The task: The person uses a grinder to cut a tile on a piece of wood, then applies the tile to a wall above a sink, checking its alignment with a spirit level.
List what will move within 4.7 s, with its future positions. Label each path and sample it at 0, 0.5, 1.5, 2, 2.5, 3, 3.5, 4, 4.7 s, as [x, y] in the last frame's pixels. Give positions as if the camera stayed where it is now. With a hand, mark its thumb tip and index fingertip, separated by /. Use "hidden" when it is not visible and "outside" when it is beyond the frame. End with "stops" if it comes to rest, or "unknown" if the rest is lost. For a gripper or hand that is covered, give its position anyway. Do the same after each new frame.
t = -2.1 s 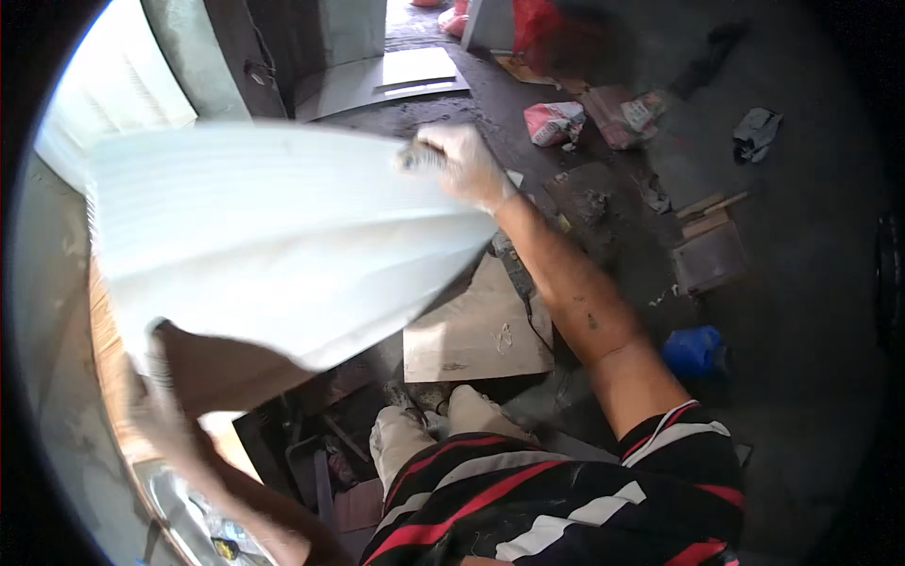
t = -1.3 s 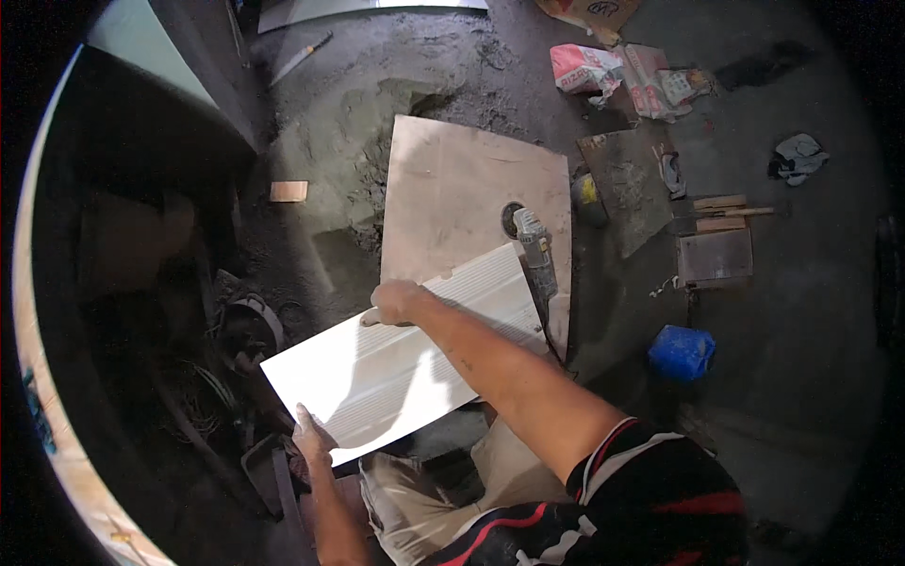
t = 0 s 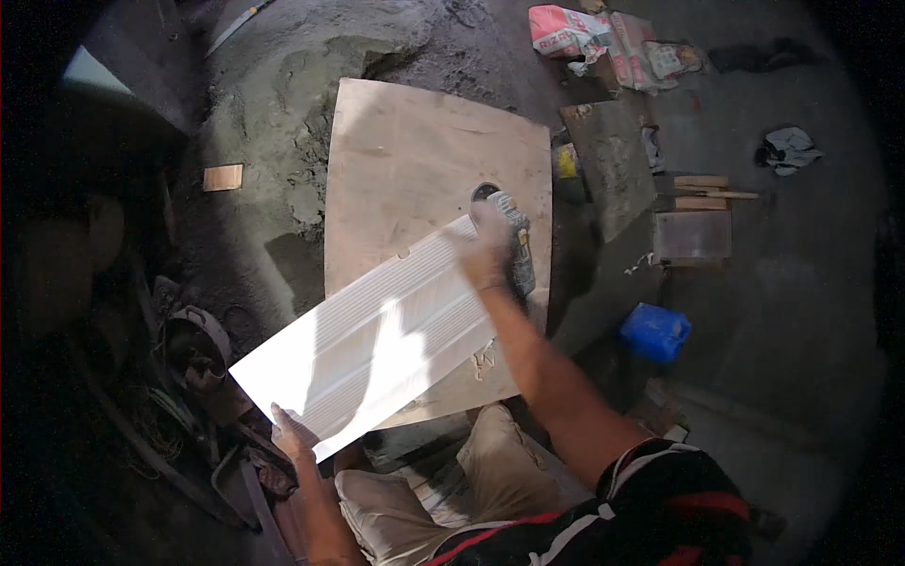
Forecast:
white ribbed rectangular tile: [375, 340] [385, 332] [413, 319] [413, 319] [413, 319] [413, 319] [413, 319] [398, 323] [386, 370]
grey angle grinder: [518, 241] [532, 224] [600, 300] [665, 306] [671, 326] [657, 335] [616, 313] [595, 279] [626, 261]
left hand: [273, 406]/[292, 415] [271, 399]/[290, 407] [556, 407]/[515, 348] [618, 371]/[580, 327] [629, 379]/[595, 328] [618, 388]/[574, 328] [524, 357]/[480, 321] [274, 358]/[287, 376] [248, 471]/[241, 456]
right hand: [444, 232]/[474, 210] [515, 241]/[535, 227] [547, 319]/[547, 308] [606, 293]/[575, 296] [606, 293]/[577, 293] [609, 292]/[582, 289] [563, 305]/[557, 303] [567, 286]/[562, 274] [578, 250]/[581, 220]

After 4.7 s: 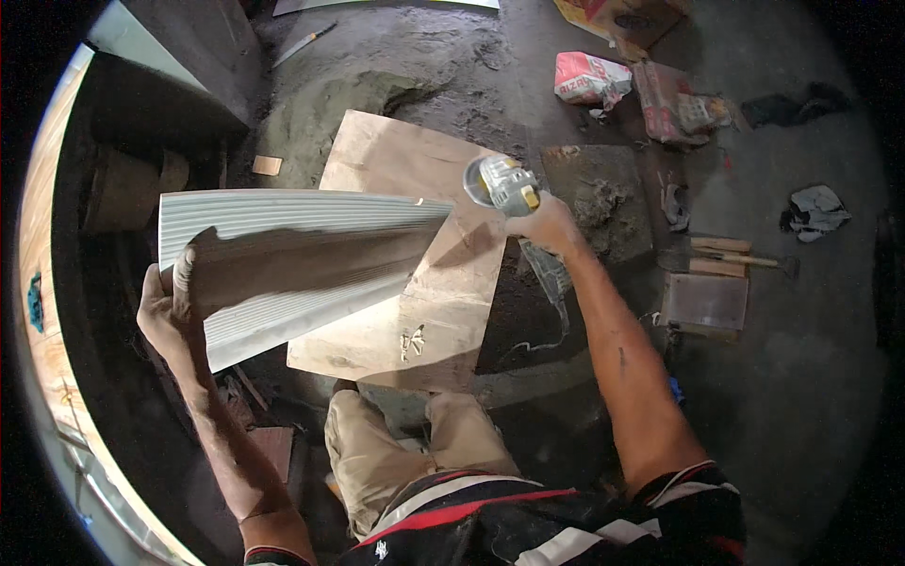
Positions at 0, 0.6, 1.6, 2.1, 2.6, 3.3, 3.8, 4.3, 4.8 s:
white ribbed rectangular tile: [311, 265] [333, 278] [340, 305] [338, 306] [339, 306] [347, 311] stops
grey angle grinder: [519, 198] [501, 195] [496, 208] [493, 205] [489, 209] stops
left hand: [184, 251]/[186, 263] [226, 289]/[215, 298] [244, 325]/[231, 349] [244, 326]/[230, 349] [245, 325]/[231, 346] [253, 331]/[239, 347] [251, 335]/[240, 334] stops
right hand: [512, 226]/[525, 208] [511, 224]/[519, 204] [515, 235]/[519, 216] [512, 235]/[516, 212] [509, 234]/[513, 212] stops

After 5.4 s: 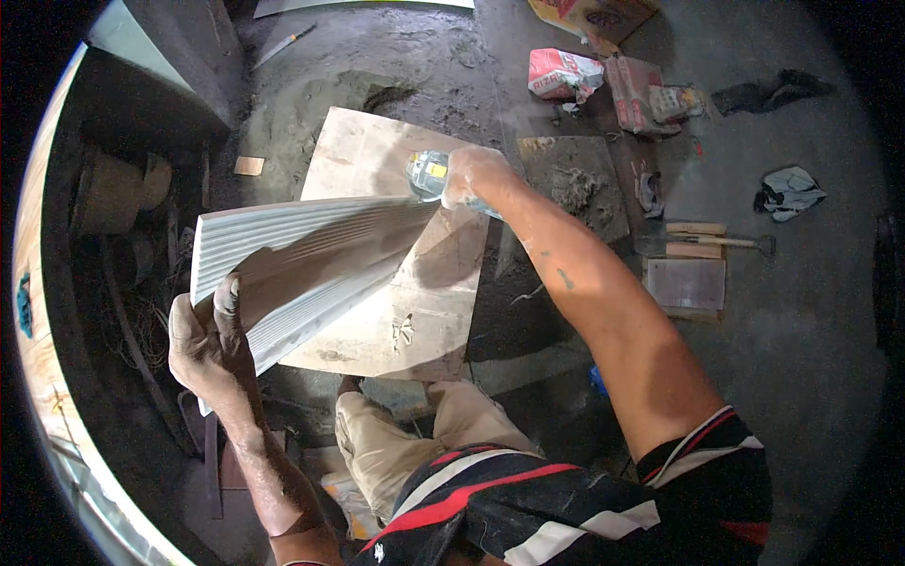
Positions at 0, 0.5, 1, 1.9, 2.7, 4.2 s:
white ribbed rectangular tile: [314, 272] [312, 272] [312, 270] [310, 271] [307, 271] [268, 271]
grey angle grinder: [440, 177] [439, 179] [439, 178] [434, 174] [429, 176] [456, 164]
left hand: [224, 282]/[216, 296] [220, 282]/[213, 294] [220, 282]/[211, 295] [217, 286]/[210, 296] [216, 283]/[207, 298] [144, 275]/[149, 292]
right hand: [457, 202]/[461, 180] [455, 206]/[460, 182] [455, 204]/[459, 182] [456, 200]/[455, 179] [450, 198]/[452, 176] [469, 189]/[471, 163]

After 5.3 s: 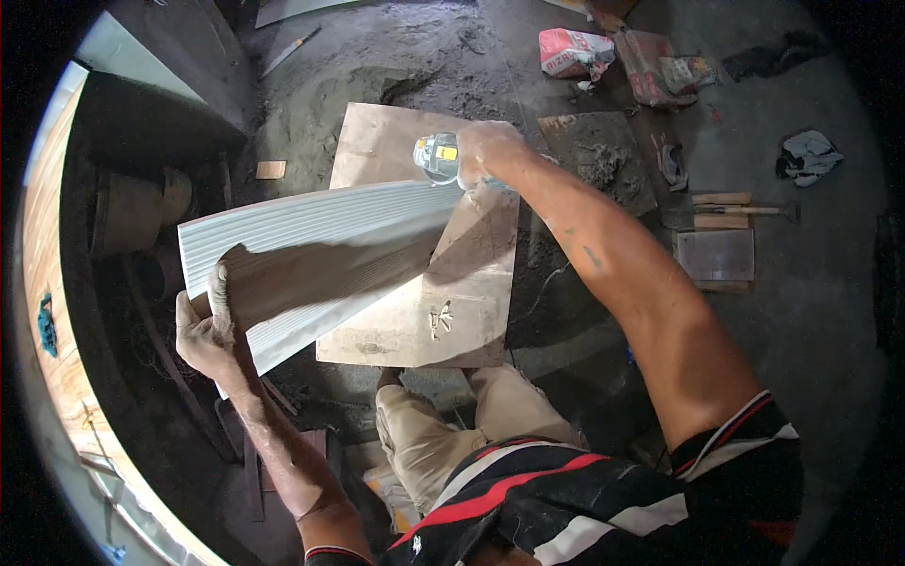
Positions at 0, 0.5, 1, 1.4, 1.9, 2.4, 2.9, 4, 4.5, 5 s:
white ribbed rectangular tile: [328, 269] [324, 271] [324, 269] [323, 267] [323, 267] [323, 268] [306, 251] [301, 247] [303, 259] [299, 262]
grey angle grinder: [448, 157] [447, 159] [442, 159] [446, 158] [444, 155] [443, 150] [503, 149] [454, 148] [429, 156] [418, 161]
left hand: [216, 267]/[212, 286] [221, 272]/[212, 293] [220, 268]/[211, 293] [221, 268]/[210, 292] [221, 266]/[211, 291] [220, 267]/[208, 291] [173, 273]/[170, 264] [171, 242]/[177, 263] [176, 269]/[182, 282] [178, 277]/[183, 287]
right hand: [475, 181]/[474, 159] [475, 184]/[474, 161] [471, 179]/[468, 160] [473, 179]/[472, 158] [472, 174]/[469, 156] [470, 167]/[468, 150] [505, 179]/[510, 157] [470, 183]/[473, 163] [447, 188]/[454, 165] [441, 193]/[442, 168]

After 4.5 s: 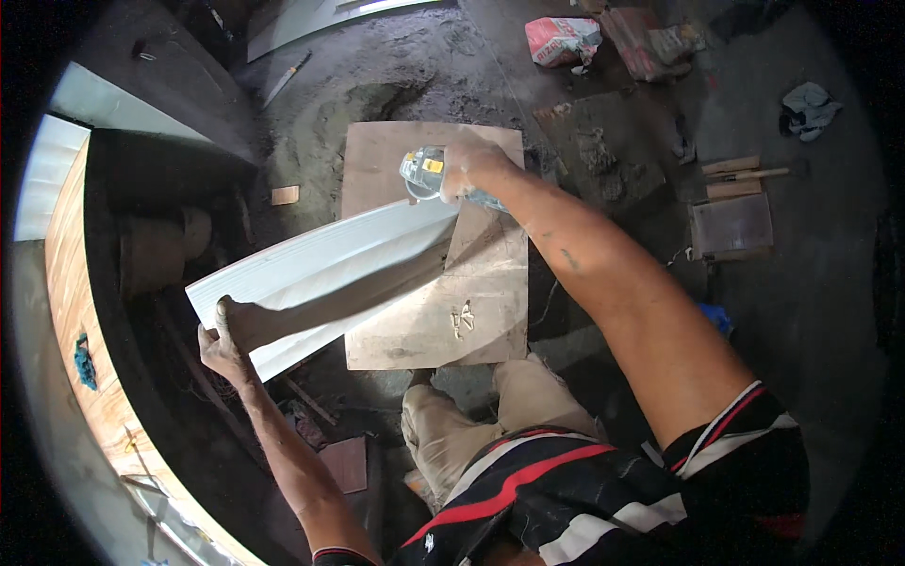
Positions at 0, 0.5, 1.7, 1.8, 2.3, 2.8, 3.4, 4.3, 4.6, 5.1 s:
grey angle grinder: [434, 173] [425, 179] [422, 179] [420, 179] [419, 180] [417, 179] [419, 178] [412, 176] stops
right hand: [455, 200]/[460, 178] [450, 207]/[449, 181] [448, 205]/[448, 181] [448, 204]/[447, 181] [449, 206]/[445, 181] [445, 204]/[444, 180] [447, 203]/[446, 179] [441, 202]/[436, 179] stops

